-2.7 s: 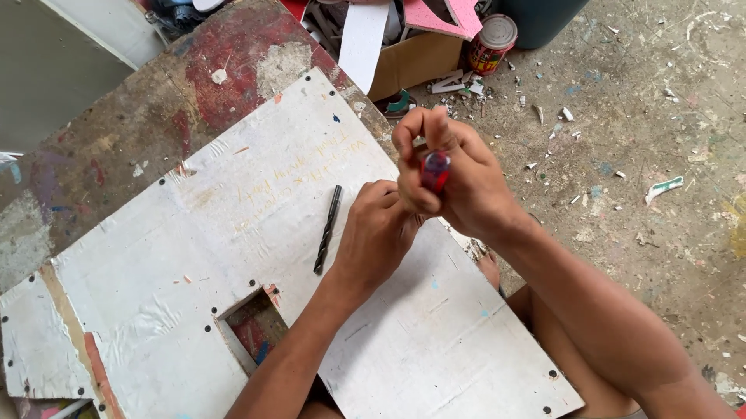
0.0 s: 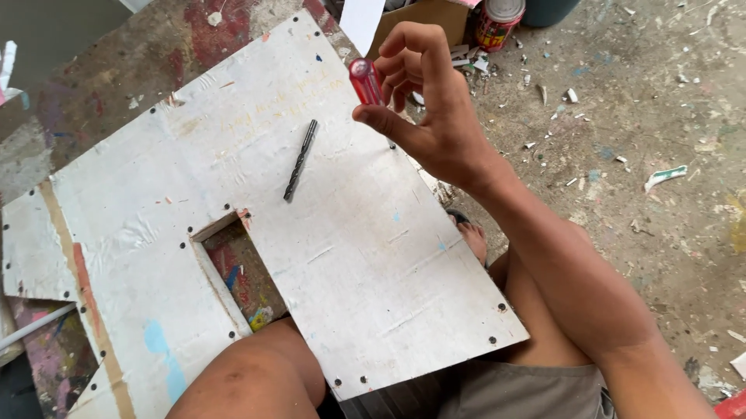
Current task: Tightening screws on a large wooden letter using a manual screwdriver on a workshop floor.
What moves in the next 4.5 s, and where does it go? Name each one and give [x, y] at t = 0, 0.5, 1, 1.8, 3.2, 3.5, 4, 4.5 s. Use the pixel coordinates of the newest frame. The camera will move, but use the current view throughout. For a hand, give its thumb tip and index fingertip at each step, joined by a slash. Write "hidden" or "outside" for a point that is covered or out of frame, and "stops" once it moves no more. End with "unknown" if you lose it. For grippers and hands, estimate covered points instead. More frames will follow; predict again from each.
red-handled screwdriver: [372, 95] [385, 98] [394, 112] [362, 92] [370, 109] [378, 96] [379, 86] [385, 97]
right hand: [351, 120]/[388, 51] [366, 112]/[379, 79] [382, 127]/[390, 107] [339, 111]/[358, 69] [365, 92]/[353, 71] [385, 88]/[359, 56] [356, 91]/[363, 62] [389, 99]/[365, 61]

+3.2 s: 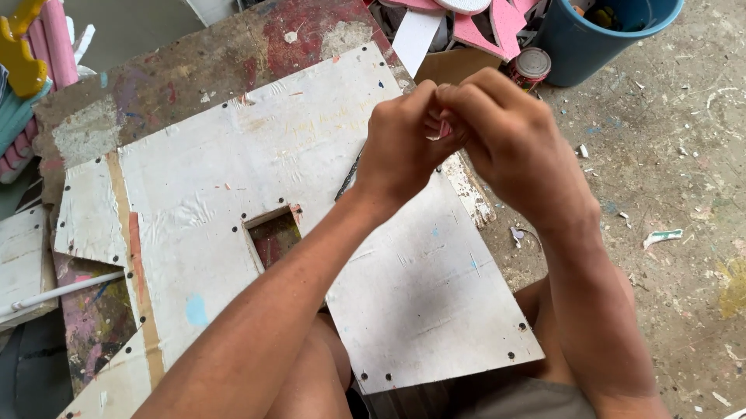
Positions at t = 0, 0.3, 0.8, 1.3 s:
red-handled screwdriver: [442, 130] [448, 120] [452, 112] [453, 122]
left hand: [469, 133]/[452, 121] [469, 140]/[472, 104] [467, 132]/[434, 118] [460, 137]/[452, 107]
right hand: [443, 116]/[440, 96] [460, 114]/[448, 85] [435, 113]/[447, 90] [461, 124]/[448, 90]

